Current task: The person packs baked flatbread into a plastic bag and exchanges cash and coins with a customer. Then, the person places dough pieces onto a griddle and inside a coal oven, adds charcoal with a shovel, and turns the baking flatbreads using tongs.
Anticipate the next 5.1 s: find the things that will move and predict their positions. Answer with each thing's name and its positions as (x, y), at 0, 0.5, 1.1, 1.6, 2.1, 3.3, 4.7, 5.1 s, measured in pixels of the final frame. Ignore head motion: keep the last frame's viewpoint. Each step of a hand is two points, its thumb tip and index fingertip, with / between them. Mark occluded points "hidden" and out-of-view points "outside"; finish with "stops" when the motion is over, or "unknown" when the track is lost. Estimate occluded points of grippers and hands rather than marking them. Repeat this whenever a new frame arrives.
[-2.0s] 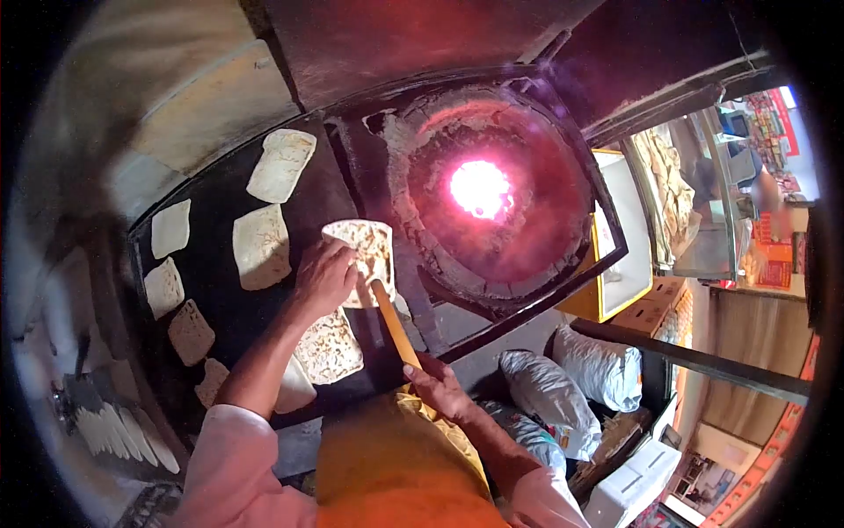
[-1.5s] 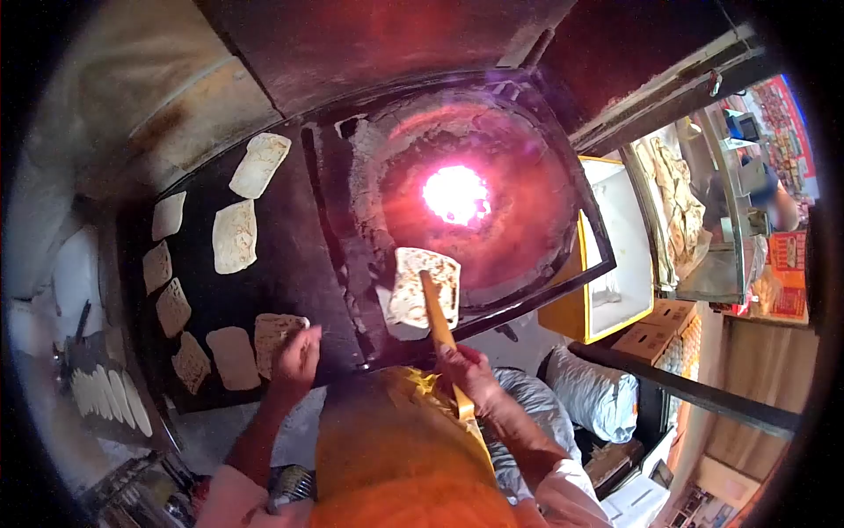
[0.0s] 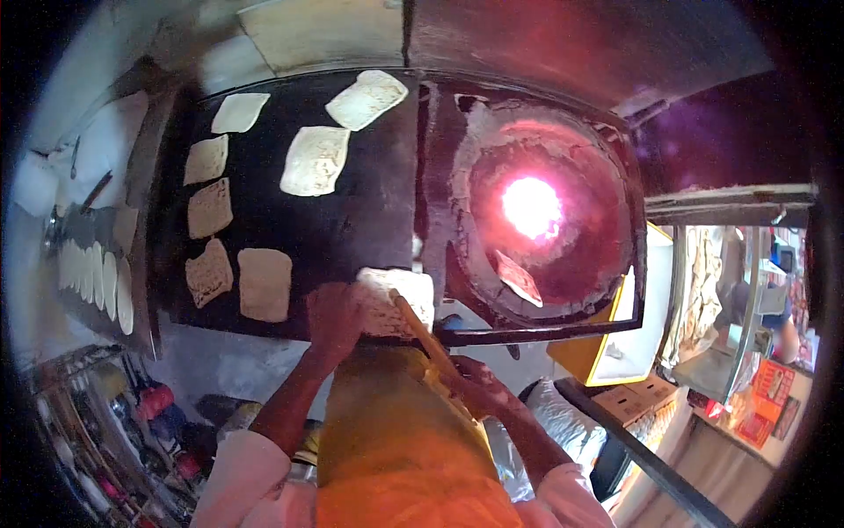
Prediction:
wooden tongs: (430, 343) (575, 336) (567, 334) (412, 340) (601, 304) (420, 327) (372, 212) (383, 244)
speckled square flatbread: (393, 301) (574, 289) (563, 282) stops
pale square flatbread: (264, 284) (264, 284) (264, 284) (351, 295) (604, 261) (589, 257) stops
square flatbread: (315, 160) (315, 160) (315, 160) (315, 160) (315, 160) (394, 256) (599, 213) (599, 213)
square flatbread: (367, 99) (367, 99) (367, 99) (367, 99) (367, 99) (367, 99) (367, 99) (380, 173)
left hand: (361, 307)/(353, 289) (429, 364)/(434, 350) (365, 345)/(364, 331) (349, 313)/(351, 298) (372, 368)/(374, 360) (380, 293)/(381, 276) (310, 387)/(311, 379) (301, 402)/(303, 399)
right hand: (444, 376)/(444, 367) (581, 333)/(567, 338) (585, 329)/(561, 343) (433, 372)/(435, 350) (602, 312)/(594, 313) (427, 361)/(434, 346) (379, 211)/(372, 232) (383, 252)/(379, 264)

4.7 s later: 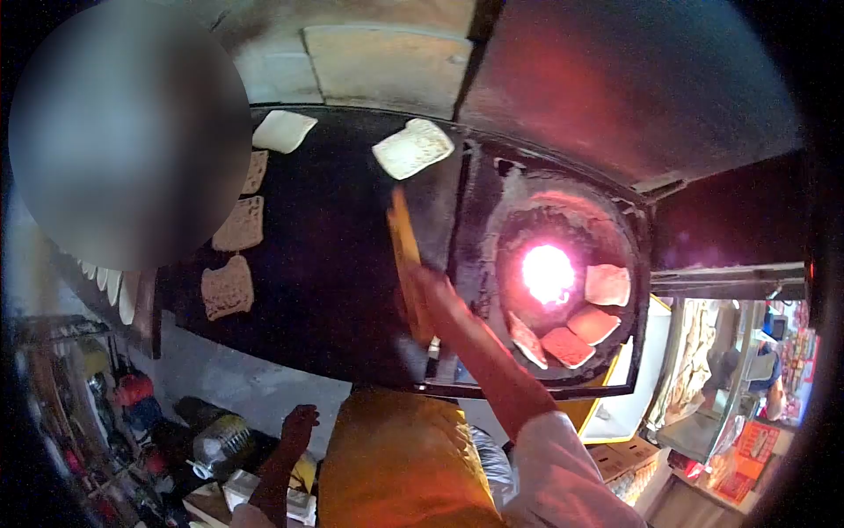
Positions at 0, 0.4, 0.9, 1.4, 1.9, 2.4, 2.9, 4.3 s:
wooden tongs: (409, 264) (414, 296) (512, 347) (460, 377) (360, 363) (611, 330) (637, 267) (623, 285)
square flatbread: (413, 148) (419, 225) (509, 291) stops
square flatbread: (227, 286) (227, 286) (227, 286) (227, 286) (295, 307) (596, 283) (602, 240) (596, 239)
square flatbread: (240, 224) (240, 224) (240, 224) (240, 224) (240, 224) (240, 224) (240, 224) (582, 236)
left hand: (311, 417)/(313, 409) (296, 428)/(298, 425) (348, 417)/(348, 412) (272, 347)/(269, 341) (286, 320)/(284, 307) (375, 398)/(374, 392) (336, 436)/(338, 432) (401, 384)/(400, 377)
right hand: (417, 265)/(406, 282) (415, 304)/(407, 314) (518, 345)/(503, 348) (489, 408)/(468, 403) (374, 390)/(377, 373) (614, 353)/(612, 339) (637, 284)/(644, 266) (627, 312)/(643, 303)

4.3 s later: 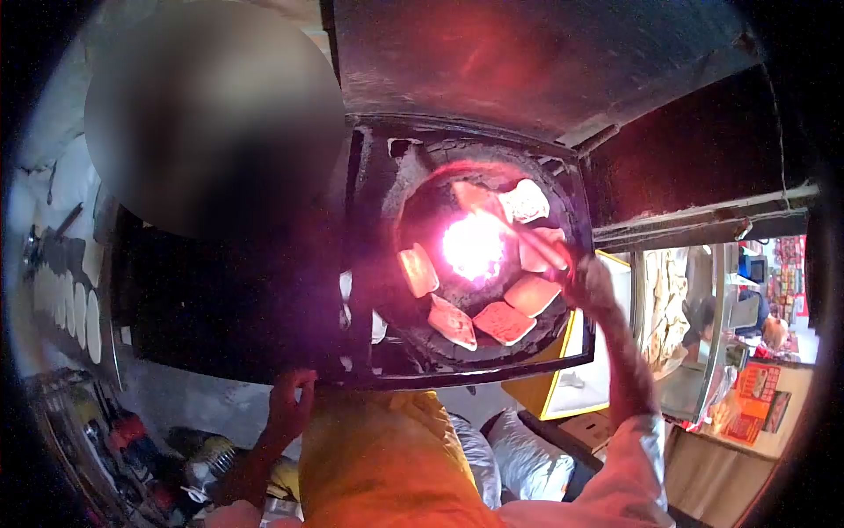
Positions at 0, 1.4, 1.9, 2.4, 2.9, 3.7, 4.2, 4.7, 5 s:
wooden tongs: (543, 248) (191, 244) (294, 333) (475, 381) (419, 349) (224, 183) (513, 210) (483, 185) (500, 142)
square flatbread: (480, 202) (488, 181) stops
square flatbread: hidden (158, 204) (268, 306) (412, 215) (414, 204) stops
pale square flatbread: (191, 158) (191, 158) (191, 158) (191, 158) (191, 158) (185, 162) (435, 187) (453, 192) (463, 198)
left hand: (310, 382)/(310, 376) (230, 430)/(232, 424) (219, 303)/(220, 291) (413, 203)/(410, 181) (363, 253)/(359, 246) (262, 453)/(268, 454) (265, 410)/(272, 409) (319, 454)/(314, 450) (323, 459)/(317, 455)
right hand: (554, 278)/(572, 265) (174, 249)/(181, 255) (303, 365)/(303, 348) (481, 407)/(474, 396) (435, 390)/(432, 367) (210, 186)/(219, 194) (522, 236)/(523, 214) (506, 171)/(513, 166) (513, 147)/(502, 125)

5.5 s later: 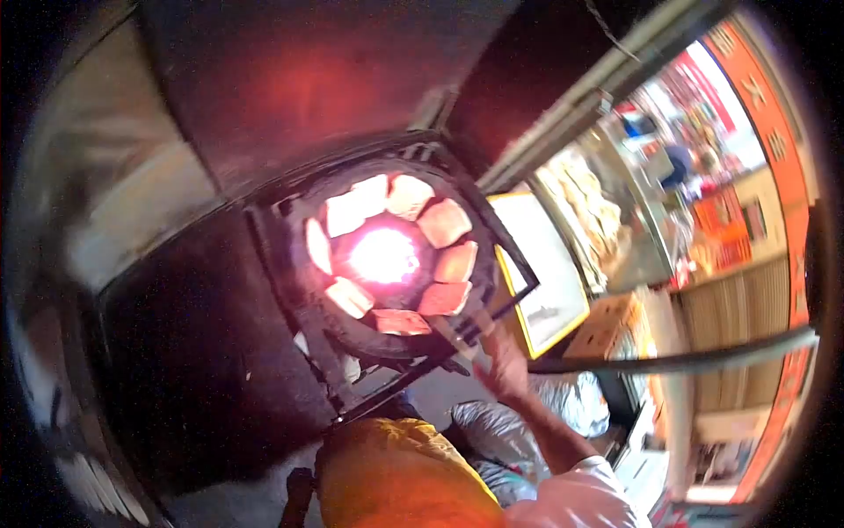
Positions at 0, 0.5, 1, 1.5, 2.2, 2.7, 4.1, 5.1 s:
wooden tongs: (462, 337) (493, 458) (574, 398) (666, 268) (664, 240) (664, 240) hidden hidden
pale square flatbread: (346, 213) (346, 213) (346, 213) (346, 213) (346, 213) (346, 213) (355, 210) (378, 210)
purple banknote: hidden hidden hidden (705, 244) (672, 221) hidden hidden (480, 472)
left hand: (304, 469)/(308, 468) (426, 451)/(421, 449) (478, 444)/(474, 443) (454, 407)/(449, 406) (494, 414)/(486, 413) (505, 398)/(496, 393) (341, 204)/(340, 193) (386, 247)/(380, 244)
right hand: (481, 374)/(498, 337) (499, 484)/(504, 474) (577, 421)/(579, 407) (670, 298)/(678, 286) (666, 224)/(668, 218) (687, 246)/(688, 245) (479, 489)/(479, 492) (474, 472)/(476, 470)

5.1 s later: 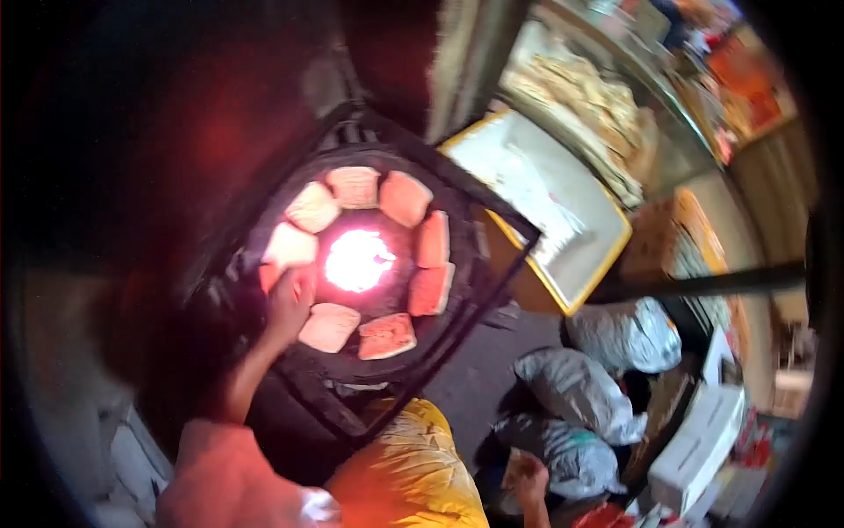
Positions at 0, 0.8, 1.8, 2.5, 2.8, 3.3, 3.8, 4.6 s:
purple banknote: (517, 469) outside outside outside stops
left hand: (315, 283)/(311, 280) outside outside outside stops
right hand: (516, 464)/(519, 460) outside outside outside outside outside stops

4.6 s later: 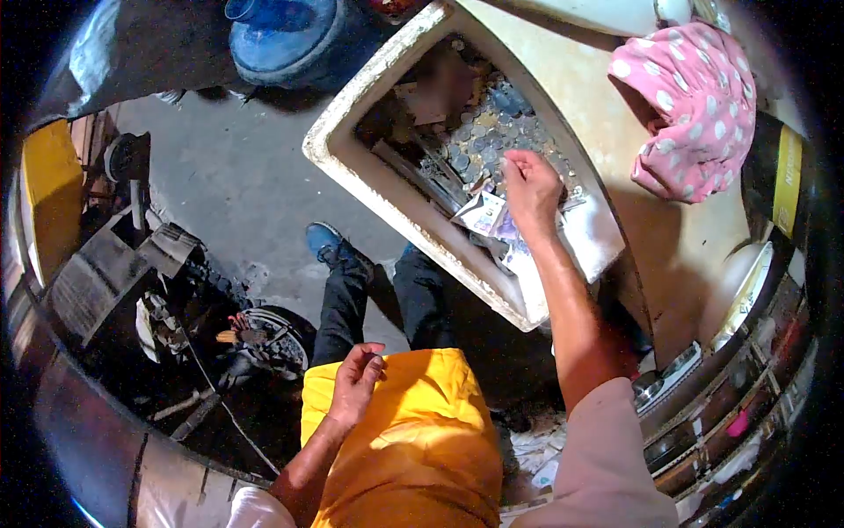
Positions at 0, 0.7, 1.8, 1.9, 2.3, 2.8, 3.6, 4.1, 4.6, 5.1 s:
small bunch of coins: (512, 161) (470, 280) (289, 348) (284, 349) (196, 413) hidden hidden hidden hidden hidden
left hand: (378, 360)/(381, 351) (397, 296)/(422, 283) (251, 331)/(302, 301) (247, 333)/(298, 307) (139, 388)/(193, 357) unknown
right hand: (504, 162)/(509, 153) (468, 271)/(469, 264) (485, 126)/(492, 115) (489, 125)/(494, 115) (421, 256)/(425, 254) unknown

